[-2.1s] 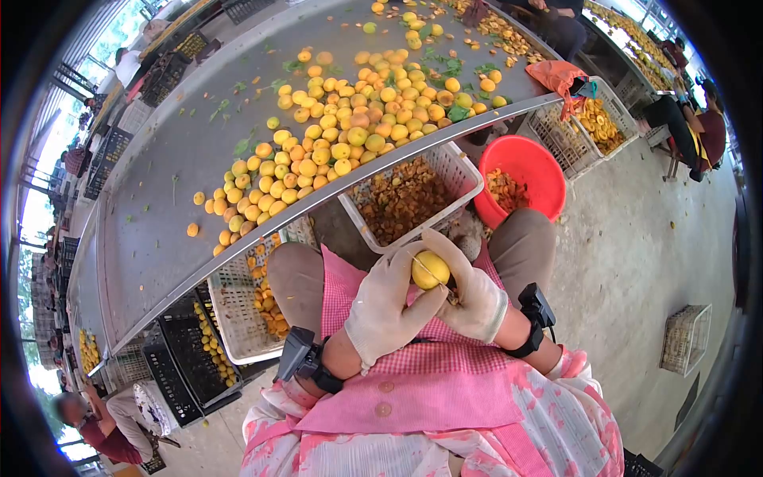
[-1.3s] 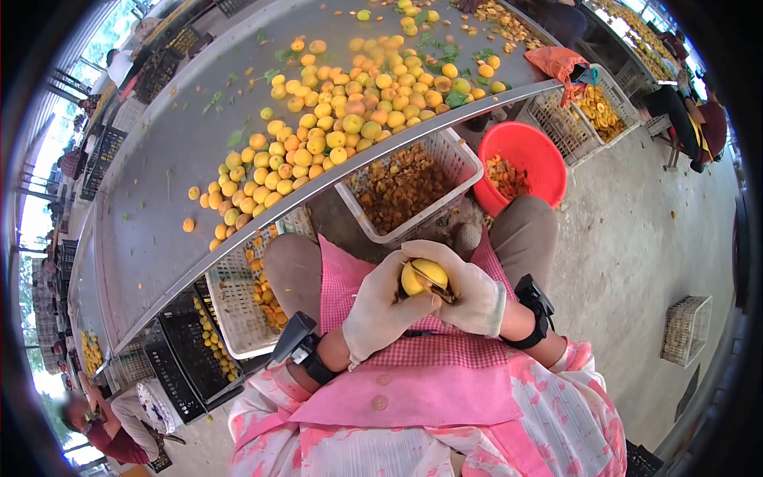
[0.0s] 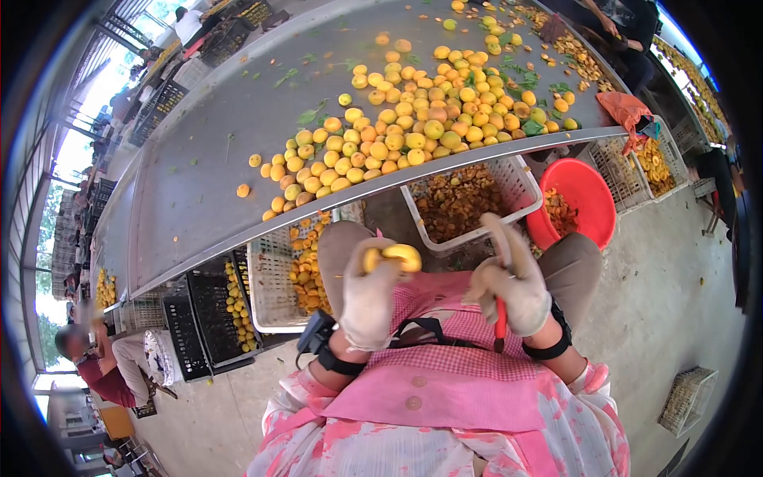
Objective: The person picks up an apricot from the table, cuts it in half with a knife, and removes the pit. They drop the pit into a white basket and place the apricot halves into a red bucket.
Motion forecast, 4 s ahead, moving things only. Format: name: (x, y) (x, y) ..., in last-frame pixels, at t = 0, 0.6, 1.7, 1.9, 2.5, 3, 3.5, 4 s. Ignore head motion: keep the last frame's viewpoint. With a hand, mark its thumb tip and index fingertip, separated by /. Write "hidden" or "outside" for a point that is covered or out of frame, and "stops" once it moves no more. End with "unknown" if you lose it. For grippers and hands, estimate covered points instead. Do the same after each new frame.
red-handled curved knife: (503, 286) (537, 248) (596, 266) (597, 241) (577, 228) (591, 243) (593, 273) (594, 275)
yellow apricot: (393, 259) (334, 249) (489, 280) (489, 284) (504, 296) (460, 216) (454, 194) (344, 213)
left hand: (399, 263)/(399, 249) (344, 251)/(339, 228) (516, 294)/(511, 273) (514, 298)/(509, 277) (511, 303)/(514, 290) (472, 228)/(474, 209) (463, 200)/(456, 187) (361, 208)/(347, 203)
right hand: (488, 276)/(487, 222) (524, 248)/(516, 268) (573, 233)/(545, 235) (582, 217)/(553, 219) (567, 210)/(549, 214) (582, 226)/(574, 230) (597, 256)/(588, 257) (601, 257)/(594, 257)

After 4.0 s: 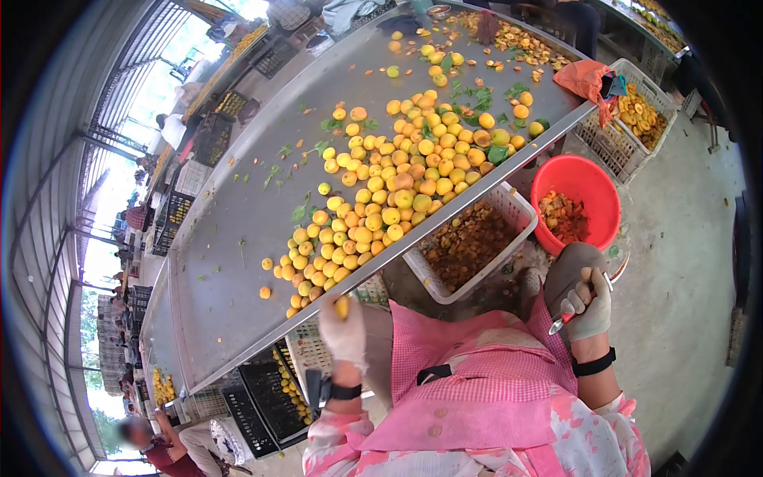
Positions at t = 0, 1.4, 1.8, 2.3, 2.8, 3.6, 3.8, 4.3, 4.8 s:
red-handled curved knife: (593, 291) (514, 281) (499, 326) (492, 352) (496, 332) (497, 307) (505, 299) (480, 336) (483, 346)
yellow-green apricot: hidden (451, 287) (473, 327) (470, 348) (476, 336) (458, 320) (447, 318) (437, 321) (460, 337)
left hand: (354, 300)/(343, 298) (442, 296)/(463, 263) (485, 349)/(485, 302) (477, 368)/(481, 330) (491, 355)/(481, 321) (468, 338)/(464, 296) (450, 331)/(445, 295) (434, 335)/(449, 302) (467, 352)/(469, 318)
right hand: (597, 268)/(587, 273) (517, 290)/(496, 266) (496, 339)/(485, 293) (478, 366)/(479, 314) (505, 327)/(474, 317) (513, 297)/(474, 299) (514, 295)/(487, 300) (471, 346)/(469, 307) (475, 357)/(472, 309)

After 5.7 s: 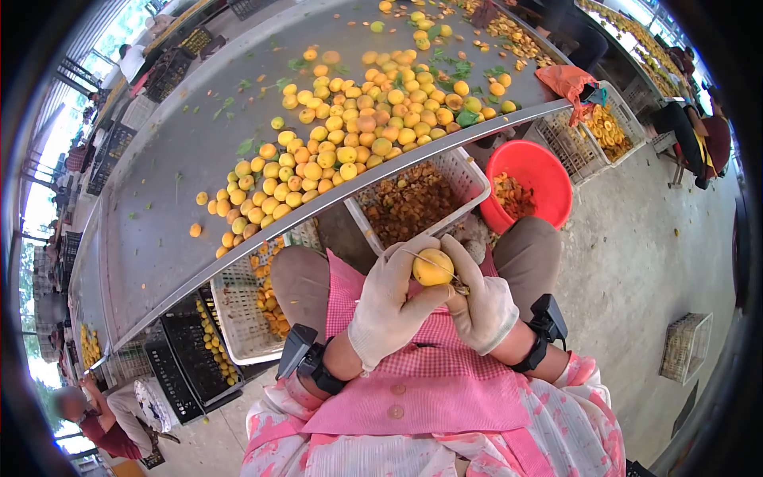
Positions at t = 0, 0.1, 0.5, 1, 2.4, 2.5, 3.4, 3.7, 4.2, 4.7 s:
red-handled curved knife: (457, 284) (458, 283) (459, 281) (444, 285) (436, 309) (436, 317) (481, 277) (574, 279) (585, 314) (581, 329)
yellow-green apricot: (433, 268) (432, 268) (432, 265) (409, 266) (407, 295) (408, 302) (400, 286) (422, 298) (442, 304) (447, 312)
left hand: (443, 284)/(432, 240) (447, 288)/(432, 244) (445, 286)/(432, 244) (416, 288)/(401, 251) (427, 305)/(406, 282) (420, 313)/(412, 284) (418, 309)/(417, 272) (436, 323)/(447, 283) (456, 329)/(466, 289) (460, 339)/(470, 298)
right hand: (440, 298)/(455, 237) (438, 296)/(452, 238) (437, 292)/(449, 234) (417, 294)/(425, 239) (413, 325)/(402, 260) (417, 337)/(401, 272) (455, 282)/(448, 285) (548, 254)/(518, 258) (570, 299)/(537, 283) (570, 315)/(536, 303)

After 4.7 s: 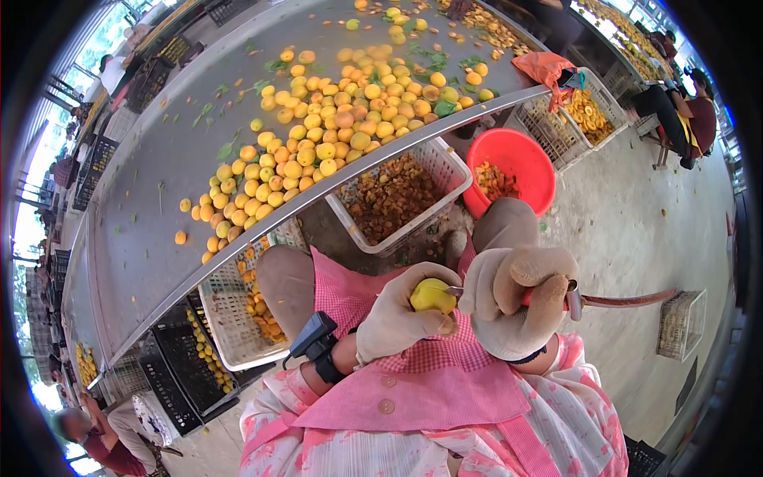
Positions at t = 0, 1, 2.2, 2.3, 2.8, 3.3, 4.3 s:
red-handled curved knife: (572, 299) (498, 249) (444, 240) (436, 242) (424, 242) (423, 239) (394, 223)
yellow-green apricot: (433, 297) (428, 306) (394, 261) (393, 262) (387, 264) (378, 252) (355, 251)
left hand: (448, 323)/(456, 281) (423, 300)/(424, 274) (402, 275)/(397, 231) (402, 276)/(398, 232) (397, 275)/(391, 240) (327, 238)/(374, 223) (343, 260)/(348, 246)
right hand: (559, 286)/(521, 275) (441, 243)/(421, 239) (414, 244)/(401, 234) (406, 250)/(391, 239) (401, 253)/(385, 248) (398, 259)/(381, 237) (384, 232)/(375, 227)

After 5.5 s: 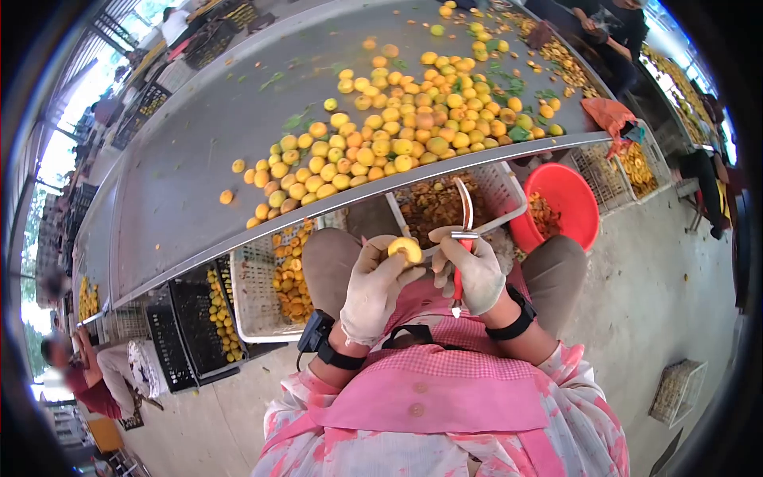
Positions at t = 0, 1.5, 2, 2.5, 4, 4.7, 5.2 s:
red-handled curved knife: (465, 236) (479, 246) (463, 256) (493, 266) (575, 257) (564, 238) (562, 233)
yellow-green apricot: (405, 252) (432, 252) (418, 280) (314, 258) (482, 278) (487, 298) (495, 304)
left hand: (396, 255)/(404, 239) (417, 248)/(433, 233) (437, 284)/(435, 263) (327, 266)/(318, 244) (505, 283)/(492, 266) (509, 319)/(502, 290) (506, 320)/(506, 304)
right hand: (447, 241)/(433, 236) (469, 266)/(456, 242) (447, 267)/(437, 265) (470, 271)/(472, 291) (537, 240)/(543, 271) (544, 216)/(541, 261) (547, 213)/(548, 254)

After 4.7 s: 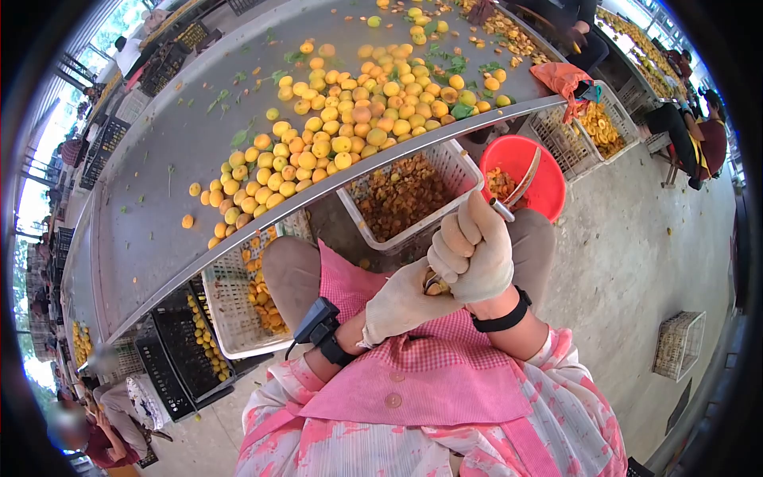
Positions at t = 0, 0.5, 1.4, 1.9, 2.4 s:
red-handled curved knife: (503, 210) (502, 204) (492, 218) (448, 242) (457, 238)
yellow-green apricot: (435, 284) (440, 290) (427, 264) (416, 261) (429, 261)
left hand: (461, 303)/(452, 274) (451, 306)/(455, 288) (436, 273)/(443, 254) (435, 265)/(427, 249) (446, 269)/(436, 249)
right hand: (476, 190)/(479, 238) (483, 185)/(489, 230) (467, 216)/(465, 237) (430, 253)/(427, 249) (444, 259)/(439, 251)

